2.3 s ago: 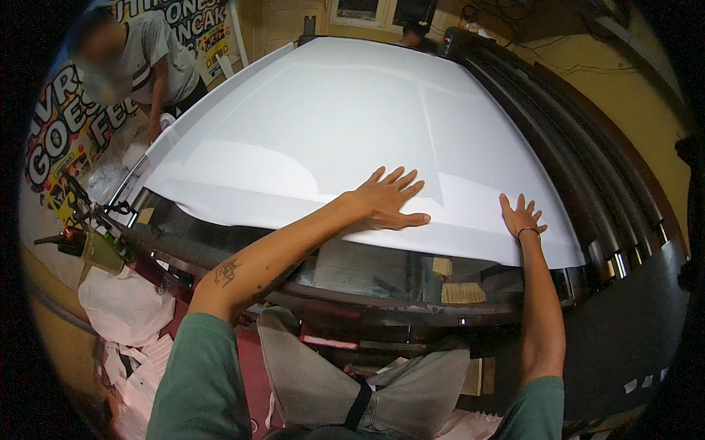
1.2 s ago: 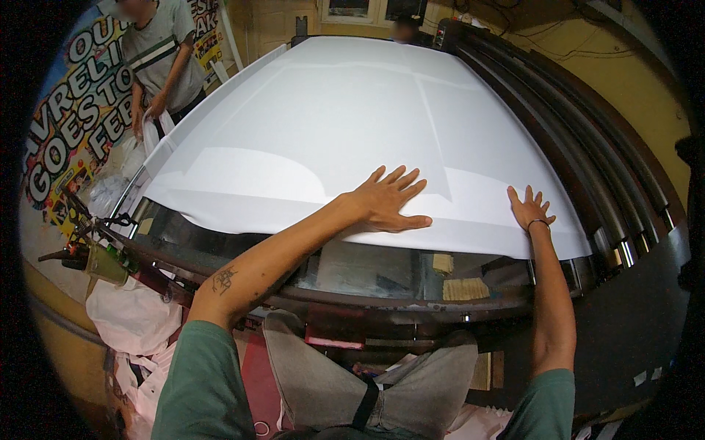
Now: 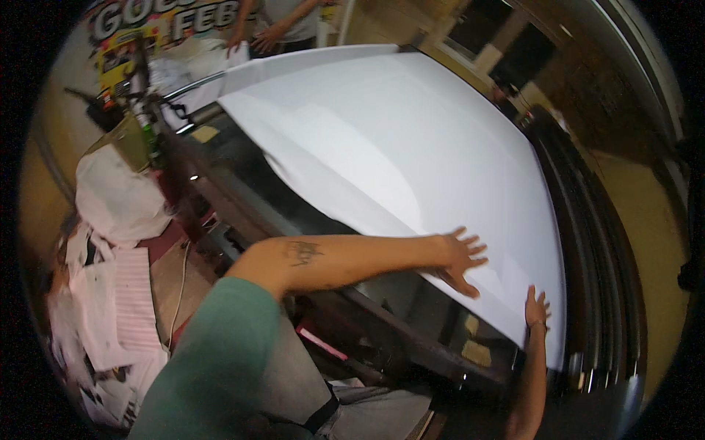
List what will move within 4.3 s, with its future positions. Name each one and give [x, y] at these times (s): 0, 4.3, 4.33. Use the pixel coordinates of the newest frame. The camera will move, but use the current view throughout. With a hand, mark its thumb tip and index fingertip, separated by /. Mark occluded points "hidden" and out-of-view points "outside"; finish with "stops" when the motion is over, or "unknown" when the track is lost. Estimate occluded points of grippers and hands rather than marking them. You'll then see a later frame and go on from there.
large white fabric sheet: [424, 159] [471, 171] [471, 170]

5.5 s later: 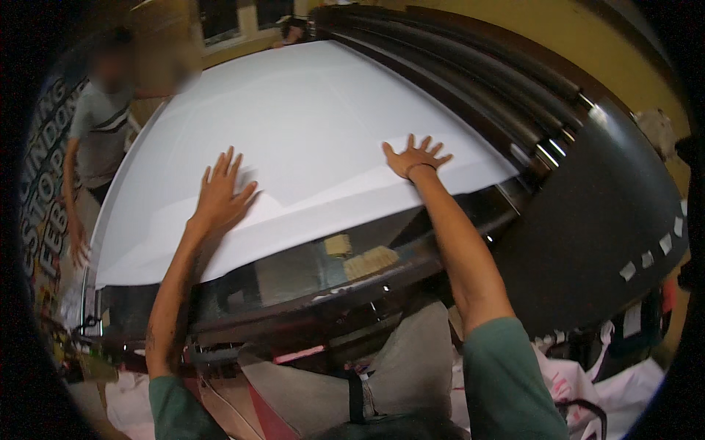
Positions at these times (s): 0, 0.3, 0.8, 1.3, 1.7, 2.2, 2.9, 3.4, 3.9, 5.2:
large white fabric sheet: [286, 137] [296, 130] [254, 140] [201, 186] [203, 187] [196, 192] [216, 170] [223, 165] [227, 179] [229, 151]
left hand: [255, 189]/[241, 160] [274, 200]/[261, 174] [296, 213]/[280, 179] [318, 211]/[301, 176] [329, 213]/[310, 177] [328, 225]/[319, 178] [299, 212]/[287, 174] [304, 218]/[291, 176] [314, 228]/[305, 179] [308, 197]/[293, 161]

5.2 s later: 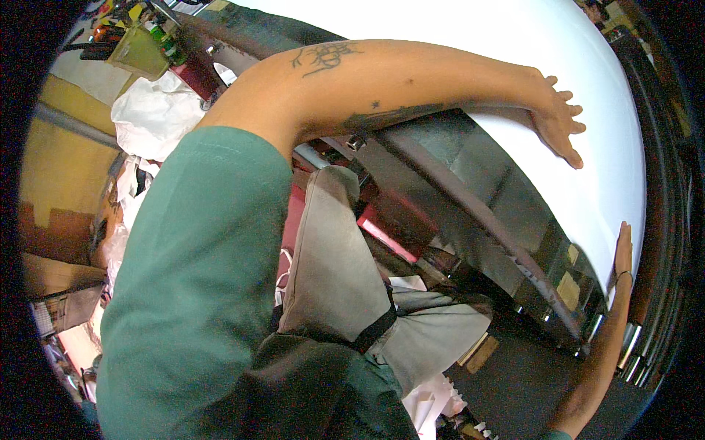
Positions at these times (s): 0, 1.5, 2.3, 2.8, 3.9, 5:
large white fabric sheet: [518, 27] [503, 37] [523, 29] [532, 32] [559, 44] [559, 54]
left hand: [575, 170]/[582, 125] [565, 196]/[578, 147] [561, 198]/[574, 151] [558, 201]/[572, 155] [564, 162]/[575, 116] [557, 184]/[567, 132]
right hand: [618, 233]/[624, 220] [609, 221]/[617, 217] [615, 206]/[624, 223] [616, 197]/[622, 216] unknown

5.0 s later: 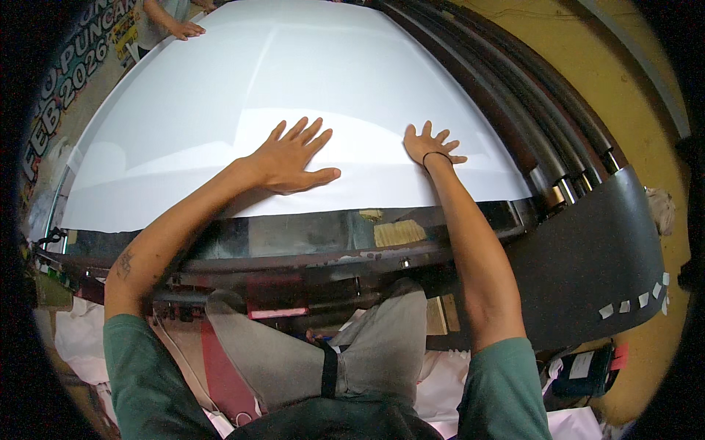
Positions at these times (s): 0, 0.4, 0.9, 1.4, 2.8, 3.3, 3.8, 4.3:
large white fabric sheet: [281, 82] [283, 85] [286, 88] [276, 70] [293, 64] [324, 94] [331, 104] [338, 108]

